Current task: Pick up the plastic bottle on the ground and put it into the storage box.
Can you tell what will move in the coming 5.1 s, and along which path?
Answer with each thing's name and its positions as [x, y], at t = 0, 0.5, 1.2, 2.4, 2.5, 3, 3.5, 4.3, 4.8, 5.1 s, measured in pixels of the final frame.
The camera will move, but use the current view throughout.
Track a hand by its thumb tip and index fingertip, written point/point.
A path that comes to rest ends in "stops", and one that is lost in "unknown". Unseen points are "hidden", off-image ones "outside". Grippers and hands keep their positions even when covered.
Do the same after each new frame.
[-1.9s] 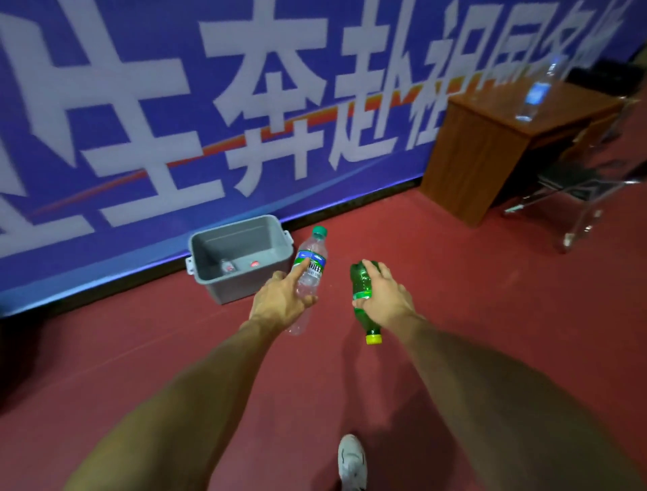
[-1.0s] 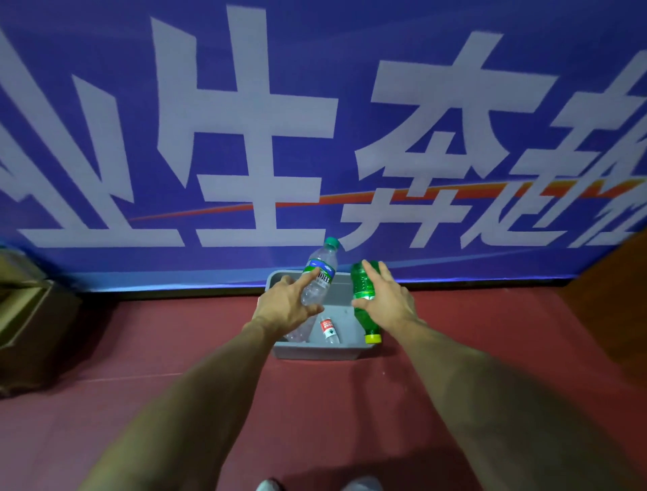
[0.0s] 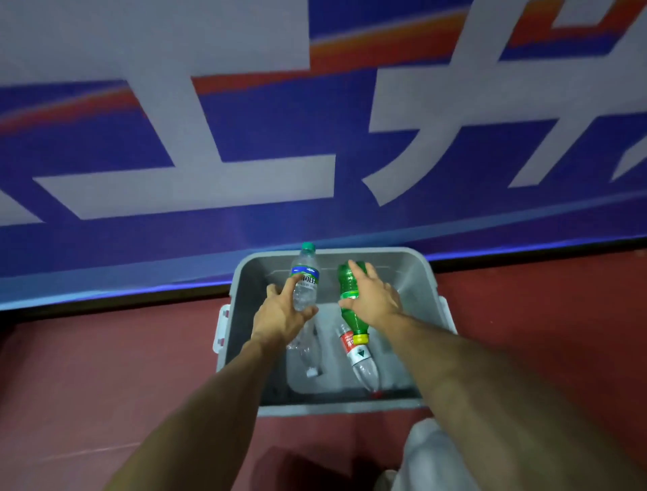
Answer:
clear water bottle with green cap: [303, 289] [323, 318] [323, 318] [323, 318] [323, 318] hidden hidden hidden hidden hidden
green bottle with yellow cap: [354, 301] [326, 352] [326, 352] [326, 352] [326, 352] hidden hidden hidden hidden hidden
left hand: [316, 306]/[298, 276] [324, 319]/[304, 287] [351, 208]/[326, 149] unknown
right hand: [341, 301]/[353, 259] [340, 319]/[359, 280] [441, 199]/[453, 136] unknown

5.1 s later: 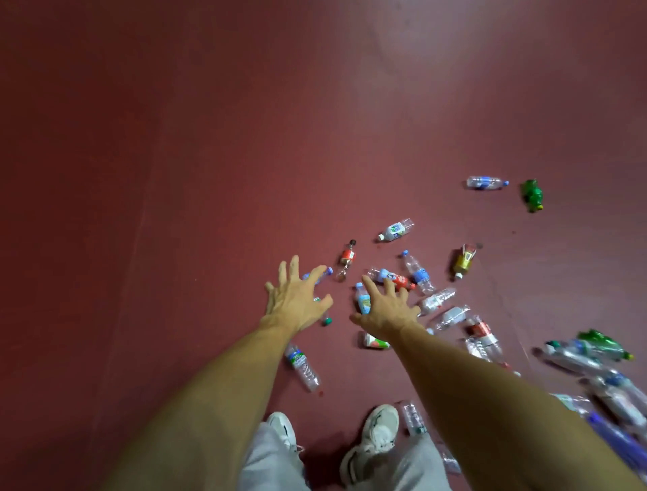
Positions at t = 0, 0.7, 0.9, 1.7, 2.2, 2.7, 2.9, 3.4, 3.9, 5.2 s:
clear water bottle with green cap: [320, 312] [320, 312] [320, 312] [316, 308] [319, 307] [325, 305] [324, 306] [324, 306] [333, 296] outside
bottle with light blue label and cap: [363, 300] [363, 300] [363, 300] [359, 303] [349, 308] [349, 308] [349, 308] [346, 308] [362, 305] outside
left hand: [326, 297]/[323, 265] [332, 316]/[330, 298] [331, 318]/[329, 299] [322, 321]/[321, 304] [327, 318]/[326, 307] [330, 316]/[331, 295] [330, 314]/[330, 296] [331, 311]/[330, 294] [339, 305]/[339, 288] outside
right hand: [350, 314]/[363, 274] [355, 323]/[366, 302] [352, 319]/[362, 299] [353, 321]/[358, 304] [339, 320]/[346, 303] [340, 319]/[348, 298] [340, 320]/[349, 297] [338, 319]/[345, 296] [354, 316]/[360, 294] outside

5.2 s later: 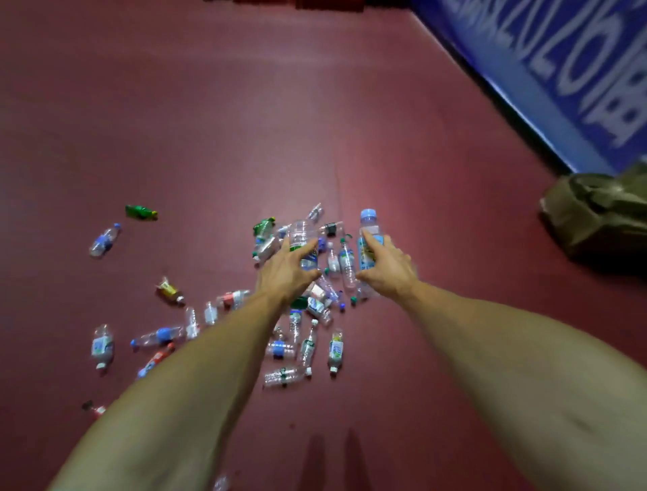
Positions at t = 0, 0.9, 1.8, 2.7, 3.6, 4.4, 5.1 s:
clear water bottle with green cap: [303, 258] outside outside outside outside outside hidden
bottle with light blue label and cap: [370, 250] outside outside outside outside outside hidden
left hand: [321, 270]/[318, 236] outside outside outside outside outside outside
right hand: [359, 274]/[361, 230] outside outside outside outside outside outside

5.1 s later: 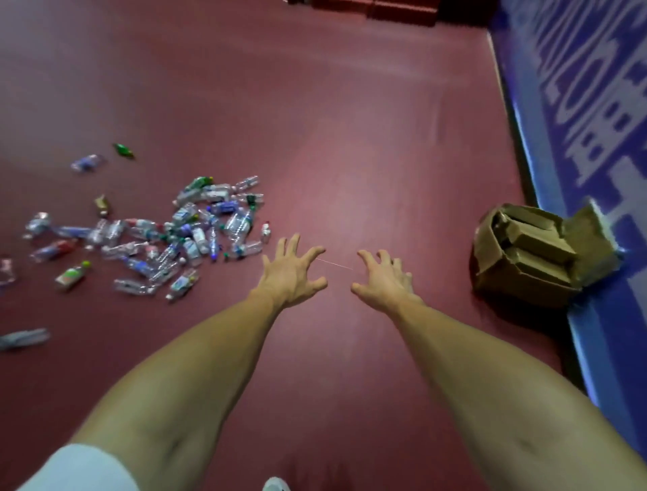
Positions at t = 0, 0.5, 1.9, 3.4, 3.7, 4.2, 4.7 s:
left hand: [324, 279]/[321, 246] [209, 214]/[200, 193] [208, 177]/[201, 170] [235, 228]/[229, 221] [233, 234]/[229, 224] stops
right hand: [354, 286]/[360, 253] [247, 208]/[248, 186] [224, 175]/[225, 166] [243, 224]/[249, 211] [243, 224]/[248, 211] [243, 227]/[244, 219] [242, 232]/[244, 219]

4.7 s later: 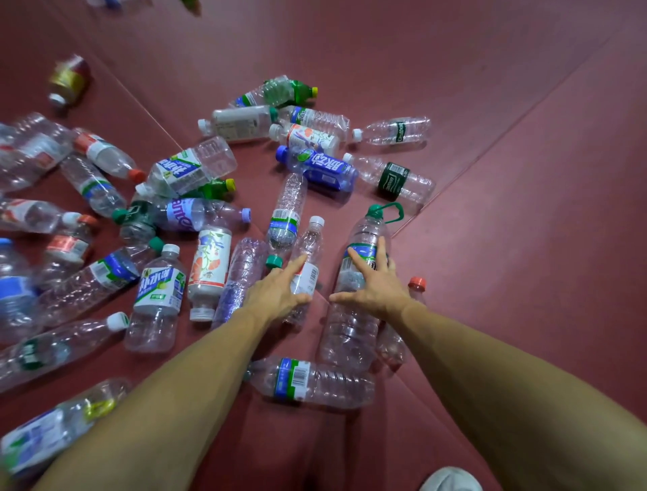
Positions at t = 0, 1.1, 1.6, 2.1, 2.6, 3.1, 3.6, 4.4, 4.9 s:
clear bottle with white cap and red-white label: [304, 270] [304, 277] [369, 118] hidden hidden hidden hidden hidden hidden
large clear bottle with green cap and handle: [359, 289] [359, 281] [509, 113] hidden hidden hidden hidden hidden hidden
left hand: [310, 296]/[304, 253] [312, 302]/[302, 258] [386, 162]/[361, 77] unknown
right hand: [329, 297]/[350, 247] [340, 297]/[343, 240] [458, 157]/[479, 44] unknown

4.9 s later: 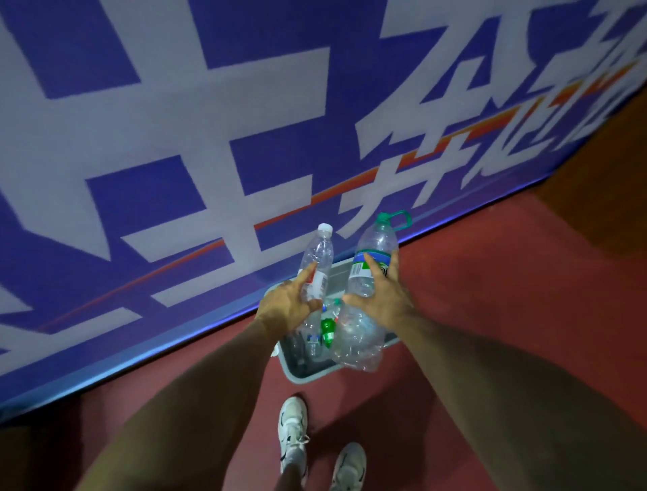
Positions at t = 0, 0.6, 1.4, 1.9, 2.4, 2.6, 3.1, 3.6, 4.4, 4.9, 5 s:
clear bottle with white cap and red-white label: [315, 274] [336, 264] hidden hidden hidden hidden hidden hidden hidden hidden hidden
large clear bottle with green cap and handle: [368, 294] [343, 298] hidden hidden hidden hidden hidden hidden hidden hidden hidden
left hand: [323, 299]/[313, 259] [343, 235]/[335, 215] outside outside unknown
right hand: [342, 296]/[366, 250] [372, 251]/[396, 221] outside outside unknown

